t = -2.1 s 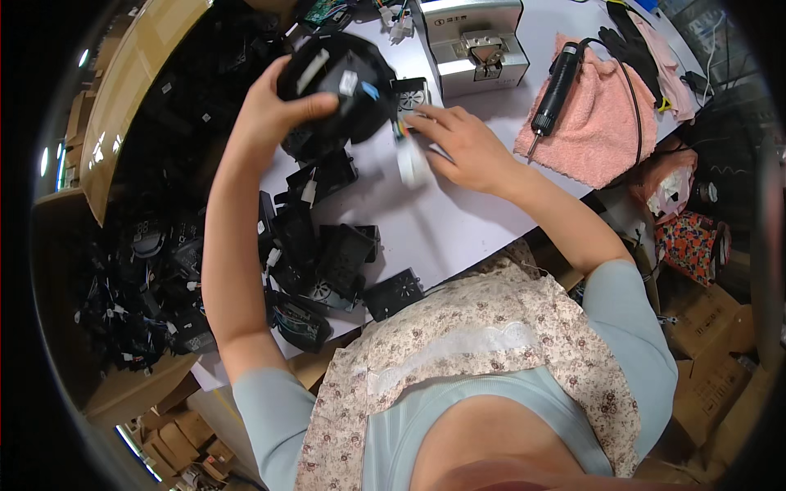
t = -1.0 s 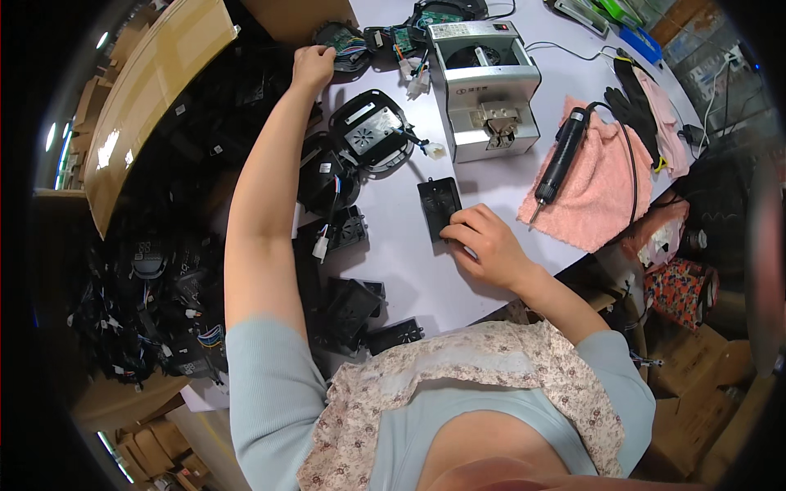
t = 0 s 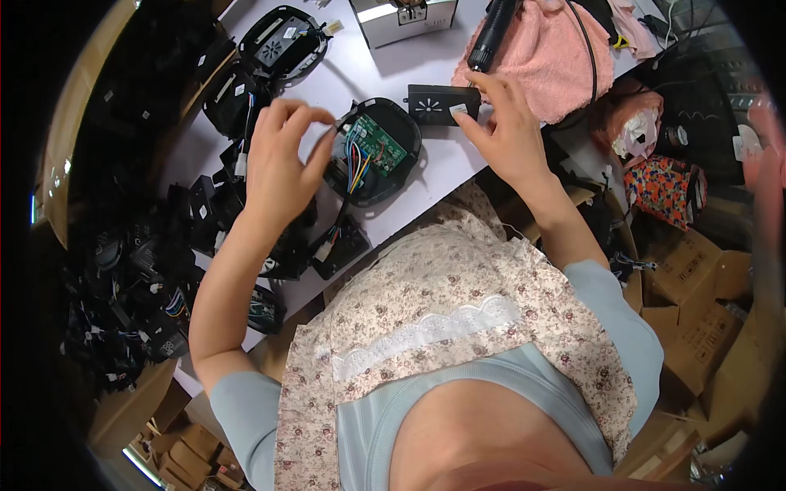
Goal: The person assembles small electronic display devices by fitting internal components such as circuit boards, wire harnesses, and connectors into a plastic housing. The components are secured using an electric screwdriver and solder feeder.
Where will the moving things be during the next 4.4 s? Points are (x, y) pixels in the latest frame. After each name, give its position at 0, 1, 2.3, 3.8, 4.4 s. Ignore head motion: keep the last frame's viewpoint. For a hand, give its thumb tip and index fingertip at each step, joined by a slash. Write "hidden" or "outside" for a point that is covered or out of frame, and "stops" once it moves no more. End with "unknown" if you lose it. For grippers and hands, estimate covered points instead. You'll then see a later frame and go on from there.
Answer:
black vented plastic cover: (442, 104) (395, 138) (350, 122) (373, 155) (394, 164)
black display housing with circuit board and wires: (372, 151) (362, 133) (353, 132) (367, 168) (371, 165)
left hand: (328, 134)/(324, 120) (360, 133)/(340, 138) (355, 164)/(345, 162) (342, 188)/(342, 126) (351, 154)/(344, 143)
right hand: (460, 118)/(471, 76) (399, 156)/(387, 138) (377, 151)/(362, 110) (404, 180)/(380, 147) (423, 178)/(395, 160)

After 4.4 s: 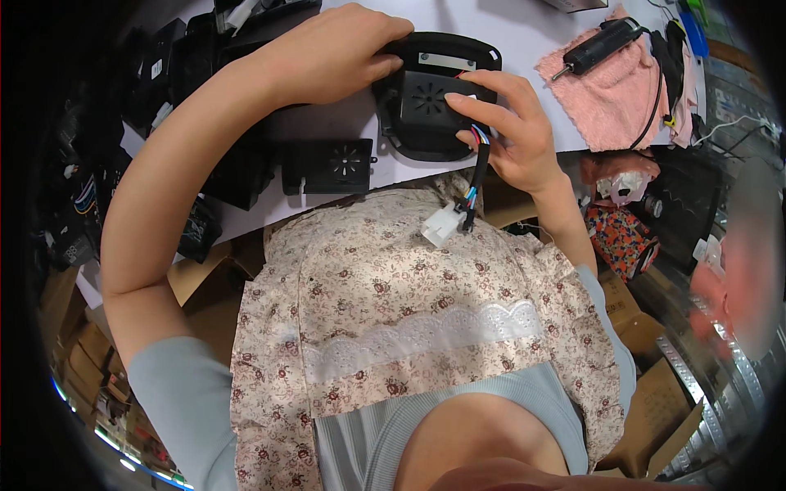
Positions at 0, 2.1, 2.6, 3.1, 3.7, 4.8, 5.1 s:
black vented plastic cover: (440, 103) outside outside outside outside outside outside
black display housing with circuit board and wires: (438, 96) outside outside (195, 1) outside outside outside
black display housing with circuit board and wires: hidden hidden hidden hidden hidden (441, 105) (467, 126)
black vented plastic cover: hidden (308, 97) (308, 97) (308, 97) (308, 97) (292, 64) (354, 59)
left hand: (393, 64)/(389, 49) (149, 2)/outside (171, 16)/outside (167, 16)/outside (154, 16)/outside (268, 136)/(273, 113) (316, 151)/(334, 141)
right hand: (459, 134)/(451, 101) (184, 109)/(172, 72) unknown

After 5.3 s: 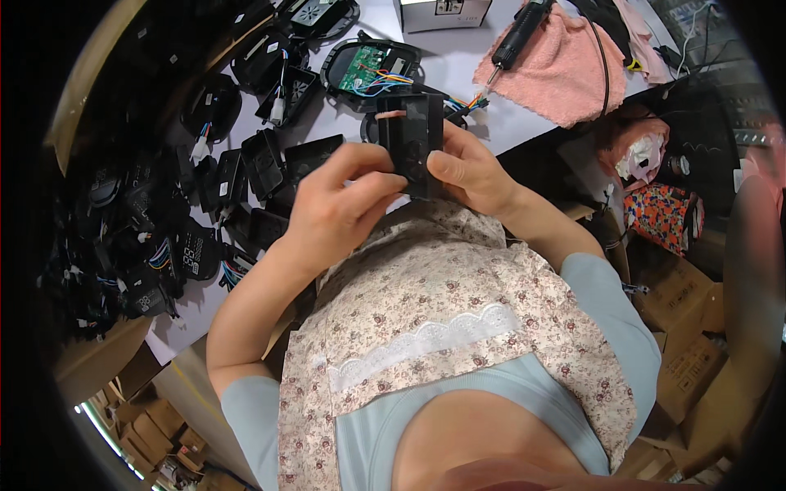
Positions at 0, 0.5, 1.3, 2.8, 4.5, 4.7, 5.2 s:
black display housing with circuit board and wires: (371, 71) (354, 61) (378, 65) (372, 80) (386, 55) (371, 59) (371, 63)
black vented plastic cover: (409, 145) (490, 84) (441, 66) (371, 71) (395, 42) (375, 56) (375, 67)
left hand: (388, 196)/(398, 181) (410, 92)/(420, 77) (358, 53)/(360, 53) (359, 83)/(351, 79) (350, 74)/(367, 75) (345, 86)/(358, 86) (379, 119)/(368, 77)
right hand: (428, 157)/(388, 121) (529, 73)/(474, 65) (464, 75)/(439, 30) (370, 105)/(362, 53) (400, 61)/(381, 30) (377, 82)/(364, 47) (380, 97)/(368, 57)

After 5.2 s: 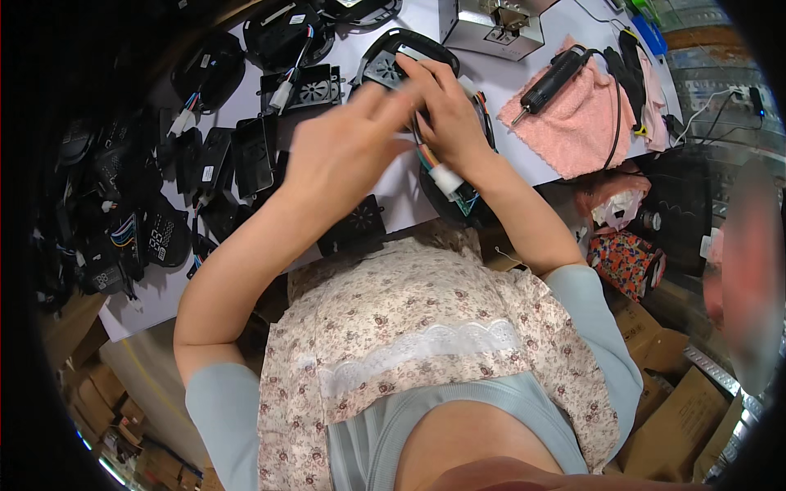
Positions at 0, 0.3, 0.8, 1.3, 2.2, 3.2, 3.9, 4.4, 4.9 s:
black display housing with vented cover and wires: (359, 9) (359, 9) (359, 9) (359, 9) (359, 9) (359, 9) outside outside outside
black display housing with circuit board and wires: (405, 71) (405, 73) (406, 69) (405, 79) (417, 70) (296, 131) (142, 54) (152, 53) outside
black vented plastic cover: (395, 69) (392, 70) (405, 69) (410, 99) (397, 94) (316, 143) (167, 62) (180, 65) outside
left hand: (399, 136)/(402, 89) (417, 120)/(427, 100) (389, 103)/(373, 77) (393, 138)/(398, 91) (404, 129)/(395, 104) (302, 156)/(289, 96) (135, 77)/(147, 66) (146, 74)/(162, 66) outside
right hand: (400, 108)/(402, 62) (404, 111)/(400, 61) (418, 100)/(415, 57) (420, 138)/(414, 92) (405, 135)/(408, 86) (352, 150)/(351, 103) (358, 36)/outside (343, 35)/outside (335, 20)/outside

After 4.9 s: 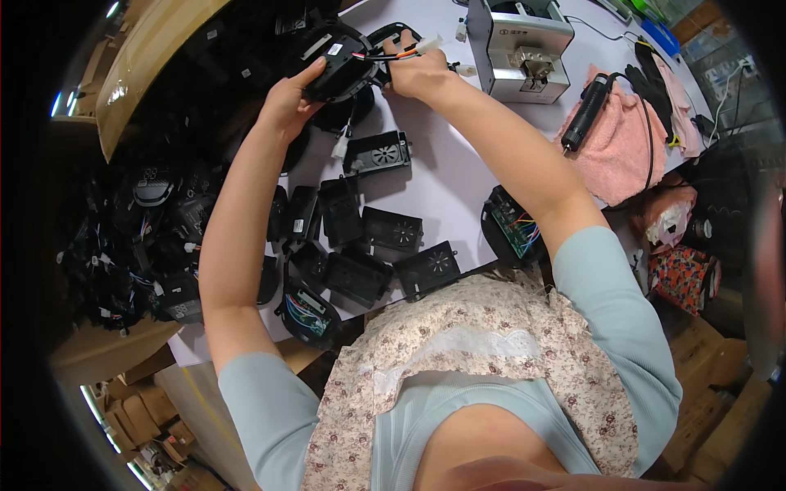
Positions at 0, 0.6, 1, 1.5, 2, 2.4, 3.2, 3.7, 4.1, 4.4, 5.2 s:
black display housing with vented cover and wires: (395, 52) (411, 63) (389, 56) (410, 65) stops
black display housing with circuit board and wires: (329, 61) (345, 49) (328, 51) (350, 61) (368, 66) stops
black display housing with circuit board and wires: (515, 226) (515, 226) (515, 226) (515, 226) (515, 226) (513, 201) (493, 207) (496, 208) (489, 210) (494, 182) (497, 181)
black vented plastic cover: (338, 69) (350, 58) (334, 61) (359, 71) (363, 72) stops
black vented plastic cover: hidden hidden hidden hidden hidden hidden (459, 133) (511, 146) (481, 153) (495, 149) (489, 171)
left hand: (320, 60)/(327, 69) (334, 45)/(341, 52) (313, 49)/(318, 57) (349, 57)/(318, 68) (408, 90)/(400, 80) (483, 232)/(478, 194) (433, 137)/(431, 151) (464, 185)/(470, 163) (456, 187)/(469, 178) (457, 186)/(469, 176) (463, 205)/(466, 196)
right hand: (390, 84)/(389, 50) (434, 95)/(429, 57) (407, 84)/(407, 52) (453, 89)/(456, 62) (546, 180)/(560, 180) (518, 158)/(526, 153) (472, 180)/(479, 126) (524, 172)/(534, 135) (513, 171)/(499, 126) (515, 176)/(507, 142) (487, 205)/(500, 174)

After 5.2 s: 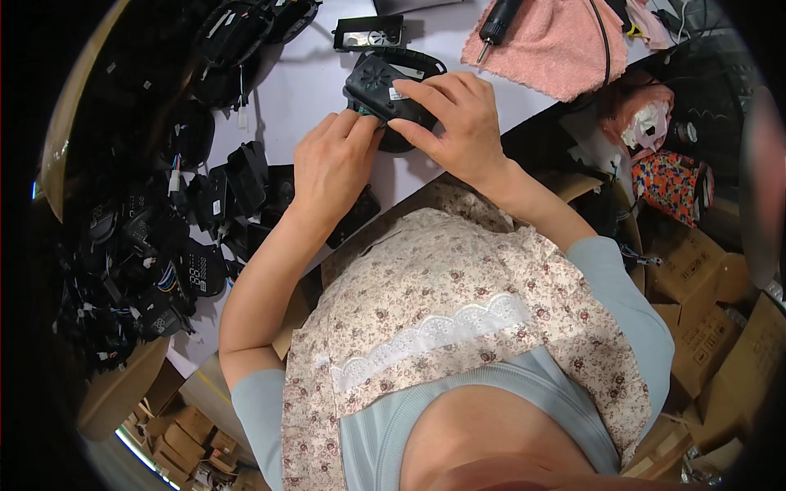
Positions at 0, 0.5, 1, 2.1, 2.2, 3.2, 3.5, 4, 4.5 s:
black display housing with circuit board and wires: (395, 98) (393, 100) (389, 106) (399, 111) (399, 110) (404, 110) (403, 111) (399, 116) (394, 110)
black vented plastic cover: (387, 90) (384, 93) (384, 105) (408, 114) (408, 113) (408, 122) (408, 120) (407, 127) (399, 124)
left hand: (374, 136)/(373, 125) (376, 139)/(372, 127) (342, 121)/(353, 88) (395, 167)/(377, 88) (395, 167)/(376, 88) (402, 151)/(392, 98) (376, 129)/(365, 72) (387, 121)/(361, 104) (385, 121)/(366, 89)
right hand: (395, 128)/(401, 90) (394, 133)/(393, 96) (399, 134)/(390, 102) (439, 131)/(419, 100) (439, 132)/(419, 101) (448, 136)/(412, 108) (444, 135)/(421, 94) (446, 137)/(418, 95) (455, 122)/(439, 80)

